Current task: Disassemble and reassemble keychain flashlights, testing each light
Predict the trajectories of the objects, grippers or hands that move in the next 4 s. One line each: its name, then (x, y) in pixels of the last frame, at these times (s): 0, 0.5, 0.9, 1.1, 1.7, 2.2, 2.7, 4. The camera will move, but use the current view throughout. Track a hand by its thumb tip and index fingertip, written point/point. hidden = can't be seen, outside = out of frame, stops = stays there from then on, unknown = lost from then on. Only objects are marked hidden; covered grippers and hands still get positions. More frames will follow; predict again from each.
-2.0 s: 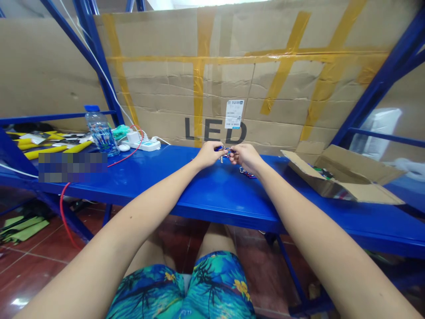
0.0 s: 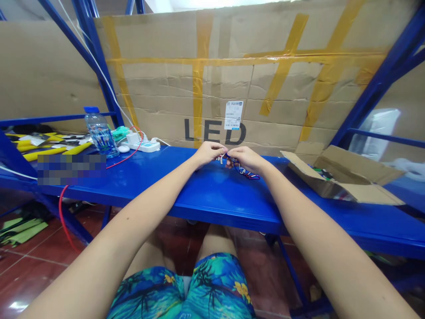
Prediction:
left hand: (231, 148)/(228, 151) (207, 124)/(223, 133) (205, 124)/(224, 136) (207, 125)/(224, 136) (204, 125)/(223, 137) stops
right hand: (225, 154)/(228, 160) (227, 155)/(233, 158) (231, 153)/(237, 158) (231, 154)/(233, 158) (233, 154)/(230, 157) stops

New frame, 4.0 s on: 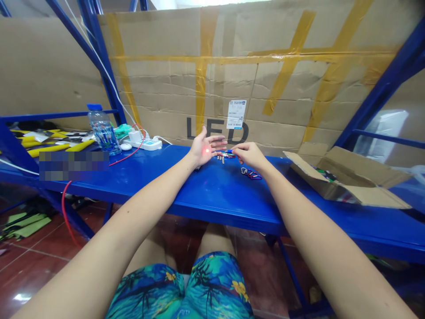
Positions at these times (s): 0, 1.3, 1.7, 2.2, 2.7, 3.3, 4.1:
blue keychain flashlight: (230, 152) (229, 143) (225, 148) (223, 151) stops
left hand: (205, 124)/(225, 136) (225, 143)/(223, 144) (219, 147)/(222, 147) (216, 149)/(222, 150) (218, 149)/(223, 150) (205, 152)/(207, 155) (206, 158)/(205, 161)
right hand: (234, 151)/(230, 154) (235, 147)/(232, 146) (235, 149)/(229, 150) (236, 152)/(225, 151) (235, 151)/(226, 150) (215, 162)/(207, 160) (203, 166)/(205, 169)

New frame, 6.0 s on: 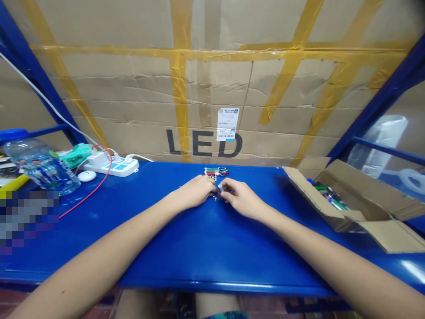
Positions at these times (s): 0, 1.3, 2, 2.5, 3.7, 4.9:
silver keychain flashlight: (220, 189) (228, 186) (227, 189) (228, 188) (227, 189) (200, 163)
small silver flashlight end cap: (215, 197) (215, 197) (215, 197) (215, 197) hidden (203, 197)
left hand: (214, 193)/(217, 198) (222, 189)/(227, 187) (210, 199)/(215, 202) (224, 190)/(227, 191) (217, 204)/(217, 207) (201, 165)/(203, 163)
right hand: (222, 193)/(220, 193) (227, 190)/(225, 190) (227, 195)/(222, 195) (227, 195)/(224, 194) (228, 194)/(224, 193) (206, 198)/(201, 194)

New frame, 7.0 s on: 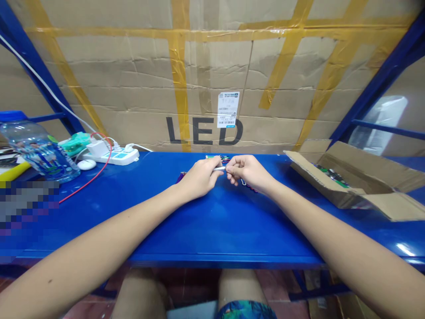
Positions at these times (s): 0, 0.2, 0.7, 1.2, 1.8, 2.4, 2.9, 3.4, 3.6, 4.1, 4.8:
silver keychain flashlight: (220, 168) (221, 166) (221, 168) (221, 168) (223, 167) (220, 159) (218, 159) (216, 161) (216, 165) (218, 164) (219, 160)
silver carabiner clip: (244, 183) (244, 183) (244, 183) (244, 183) (244, 183) (244, 183) (236, 179) (224, 180) (227, 173) (225, 167) (229, 161)
left hand: (221, 171)/(220, 173) (223, 166)/(223, 171) (224, 170)/(224, 171) (222, 170)/(221, 172) (223, 167)/(222, 174) (219, 160)/(219, 165) (218, 162)/(218, 165) (216, 163)/(217, 167) (222, 169)/(221, 170) (221, 166)/(215, 171) (223, 160)/(220, 157)
right hand: (220, 169)/(228, 172) (222, 166)/(230, 169) (222, 167)/(230, 171) (223, 169)/(231, 172) (224, 168)/(230, 170) (234, 165)/(238, 168) (239, 181)/(240, 185) (227, 180)/(229, 184) (227, 169)/(228, 171) (223, 163)/(231, 170) (230, 160)/(234, 166)

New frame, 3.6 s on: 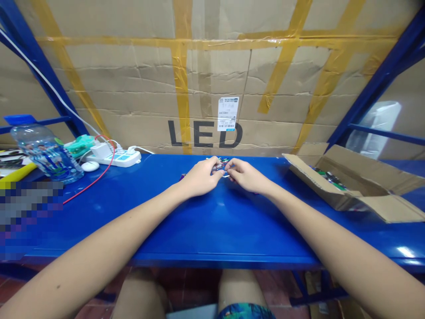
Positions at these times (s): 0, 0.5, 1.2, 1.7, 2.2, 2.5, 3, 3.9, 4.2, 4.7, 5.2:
silver carabiner clip: (226, 175) (225, 169) (228, 163) (229, 163) (230, 162) (231, 163) (230, 178) hidden hidden hidden hidden
left hand: (222, 171)/(221, 172) (221, 168)/(215, 172) (223, 162)/(220, 160) (224, 164)/(222, 170) (218, 160)/(217, 161) (219, 162)/(218, 164) (226, 167)/(218, 163) (198, 134)/(217, 147) stops
right hand: (227, 171)/(227, 173) (223, 165)/(231, 172) (229, 162)/(234, 168) (230, 162)/(233, 169) (233, 157)/(235, 165) (234, 160)/(229, 163) (222, 169)/(222, 175) (222, 173)/(223, 179) (228, 169)/(226, 173) (226, 170)/(220, 172) (227, 169)/(220, 169)

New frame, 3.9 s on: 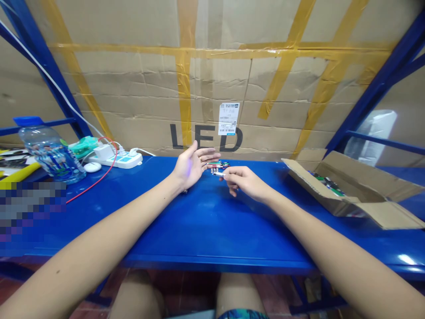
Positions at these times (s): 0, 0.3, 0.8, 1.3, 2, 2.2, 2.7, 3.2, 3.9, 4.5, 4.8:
silver keychain flashlight: (220, 175) (225, 172) (223, 172) (224, 171) (224, 172) (224, 173) (225, 172) (228, 170) (227, 170) (227, 169) (229, 164)
right hand: (222, 176)/(223, 182) (228, 172)/(226, 176) (226, 174)/(220, 175) (227, 173)/(220, 173) (226, 174)/(218, 172) (226, 175)/(218, 172) (224, 173)/(220, 174) (226, 170)/(223, 173) (225, 171)/(222, 173) (226, 169)/(223, 173) (229, 165)/(228, 169)

